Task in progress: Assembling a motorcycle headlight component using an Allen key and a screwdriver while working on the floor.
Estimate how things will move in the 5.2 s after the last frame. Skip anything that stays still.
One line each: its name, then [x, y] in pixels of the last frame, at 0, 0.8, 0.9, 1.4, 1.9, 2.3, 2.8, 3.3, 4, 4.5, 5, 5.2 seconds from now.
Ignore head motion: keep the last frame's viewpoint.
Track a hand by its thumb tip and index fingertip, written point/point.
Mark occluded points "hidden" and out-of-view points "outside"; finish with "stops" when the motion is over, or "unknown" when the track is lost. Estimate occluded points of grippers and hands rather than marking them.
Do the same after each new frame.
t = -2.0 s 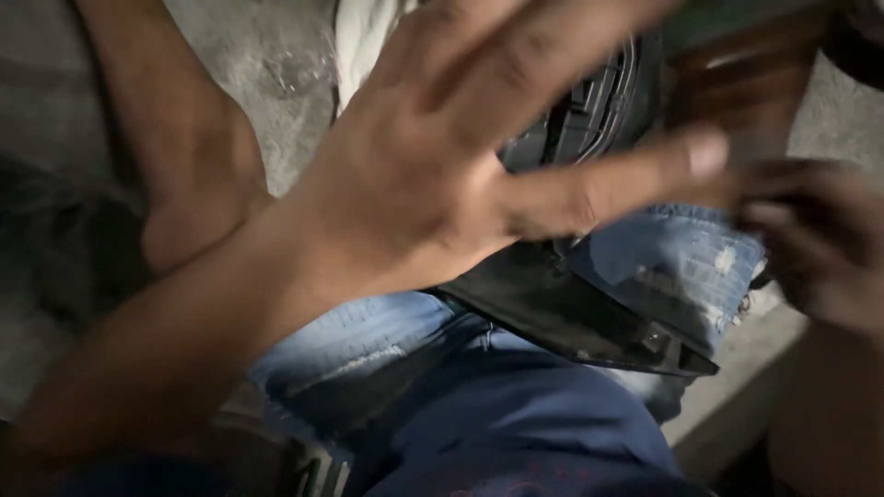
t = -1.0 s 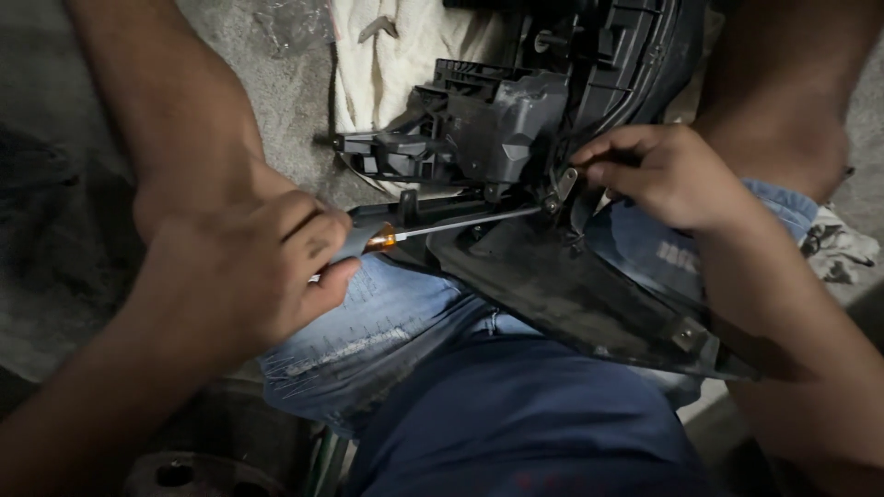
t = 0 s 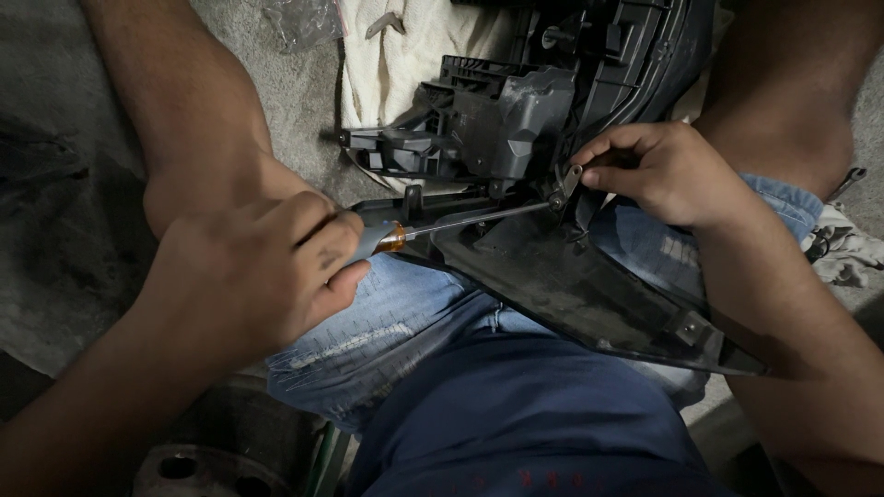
orange and gray screwdriver: [401, 235] [405, 230] [402, 235] [400, 253] [392, 244] [416, 213] [355, 214] [340, 210] [342, 213] [342, 213] [341, 203] [340, 202]
small flat metal bracket: [569, 184] [570, 183] [568, 181] [566, 179] hidden hidden hidden hidden hidden hidden [538, 188] [536, 191]
left hand: [363, 277]/[352, 230] [358, 246]/[351, 242] [363, 258]/[363, 229] [371, 275]/[357, 258] [373, 249]/[353, 259] [403, 234]/[390, 202] [403, 225]/[400, 223] [415, 219]/[407, 221] [432, 200]/[437, 184] [436, 210]/[438, 202] [415, 215]/[420, 213] [414, 209]/[426, 206]
right hand: [587, 176]/[579, 164] [586, 175]/[580, 164] [584, 174]/[579, 164] [581, 171]/[577, 160] [525, 232]/[501, 207] [496, 221]/[468, 216] [488, 228]/[466, 218] [490, 219]/[459, 212] [493, 213]/[464, 209] [499, 210]/[467, 211] [516, 176]/[489, 176] [526, 183]/[501, 186]

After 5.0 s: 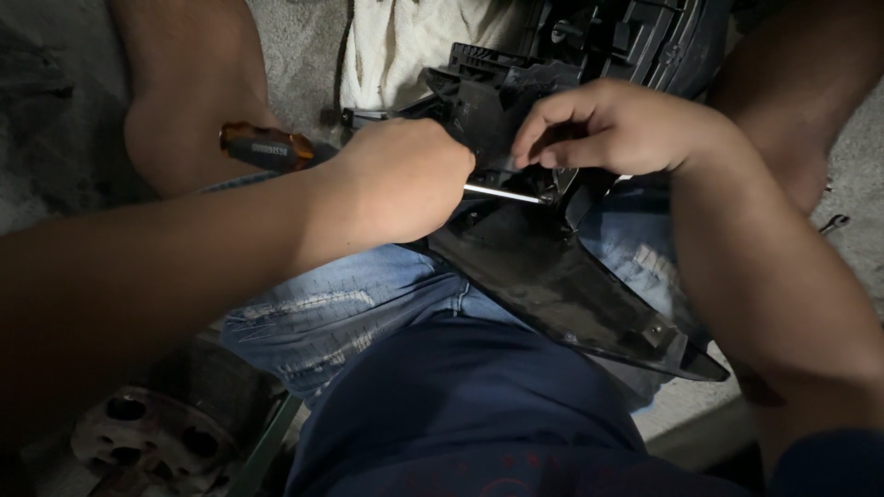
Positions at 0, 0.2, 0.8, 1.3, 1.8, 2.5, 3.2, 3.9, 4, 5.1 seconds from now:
orange and gray screwdriver: [366, 164] [365, 163] [223, 29] outside outside [358, 11] stops
small flat metal bracket: [565, 181] [563, 183] hidden hidden hidden [565, 179] [584, 172] [580, 174] [581, 171] hidden
left hand: [439, 189]/[442, 189] [438, 183]/[449, 183] [328, 54]/[334, 41] outside [400, 10]/outside [539, 205]/[531, 189] [556, 201]/[540, 186] [549, 188]/[548, 182] [552, 184]/[553, 176] [579, 199]/[568, 194]
right hand: [545, 165]/[518, 162] [552, 175]/[527, 174] [555, 190]/[535, 178] [569, 191]/[537, 198] [564, 200]/[540, 190] [618, 142]/[610, 130] [608, 156]/[599, 142] [607, 175]/[598, 157] stops

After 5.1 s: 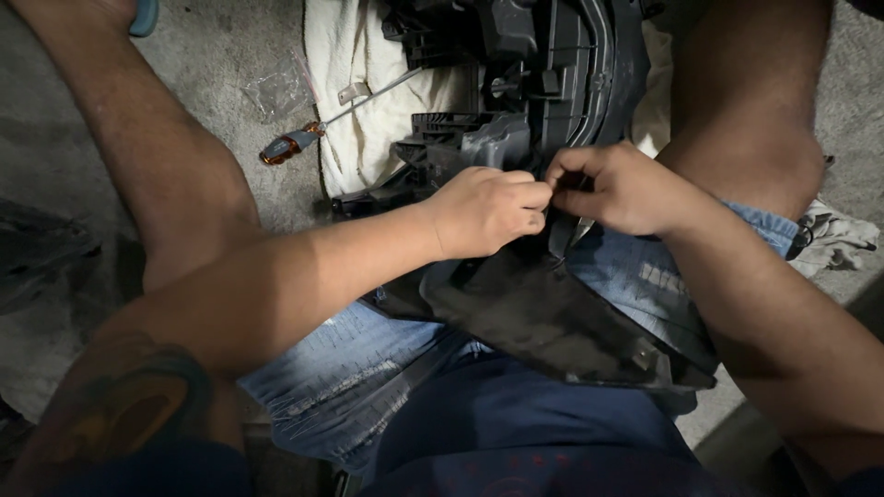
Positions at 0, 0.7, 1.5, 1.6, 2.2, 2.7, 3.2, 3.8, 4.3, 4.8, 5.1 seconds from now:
black motorcycle headlight assembly: [518, 145] [518, 145] [518, 145] [518, 145] [518, 145] [559, 141] [557, 78] [624, 5] [706, 40] [761, 61] [715, 43]
small flat metal bracket: hidden hidden [535, 221] [535, 221] [547, 207] [571, 193] stops
left hand: [540, 229]/[530, 227] [534, 233]/[523, 228] [425, 155]/[423, 146] [402, 148]/[402, 140] [417, 215]/[408, 209] [425, 193]/[422, 189] [541, 66]/[468, 47] outside outside outside outside
right hand: [558, 201]/[551, 189] [556, 208]/[546, 191] [560, 208]/[550, 192] [562, 202]/[552, 187] [562, 210]/[550, 189] [681, 19]/[691, 1] outside/[609, 4] outside unknown

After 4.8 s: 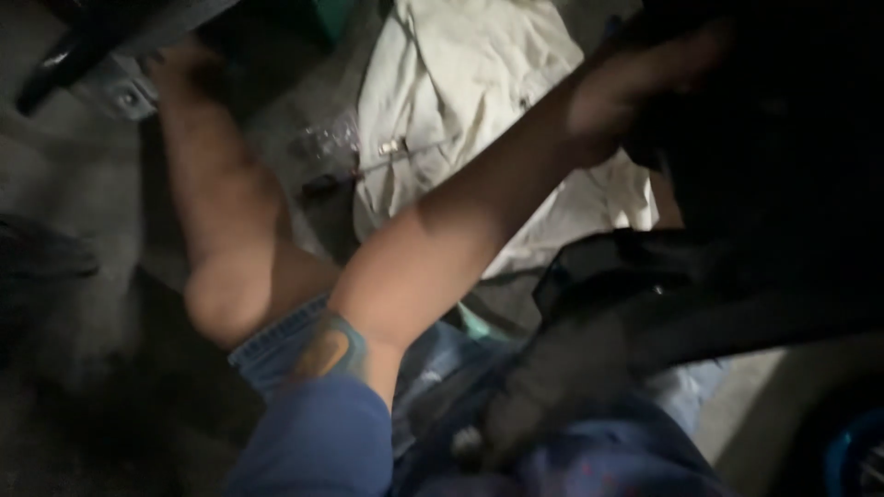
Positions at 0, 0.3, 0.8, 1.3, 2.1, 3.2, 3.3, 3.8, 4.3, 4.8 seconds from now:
black motorcycle headlight assembly: [773, 152] [734, 138] [620, 124] [576, 133] [555, 168] [592, 187] [593, 188] [589, 193] [676, 139] [676, 139]
small flat metal bracket: [602, 241] [602, 241] [602, 241] [602, 241] [602, 241] hidden hidden [697, 220] [835, 235] [784, 213]
left hand: [681, 46]/[724, 40] [718, 21]/[748, 16] [723, 43]/[675, 68] [652, 81]/[618, 100] [599, 105]/[556, 116] [583, 267]/[600, 239] [582, 263]/[607, 234] [582, 265]/[602, 246] [855, 251]/[851, 229] [806, 139]/[791, 124]
right hand: outside/[876, 116] [818, 133]/[799, 135] [750, 14]/[735, 16] [683, 19]/[670, 18] [630, 101]/[618, 95] [614, 259]/[610, 251] [613, 259]/[609, 256] [726, 197]/[705, 209] [852, 233]/[829, 244] [801, 251]/[787, 254]

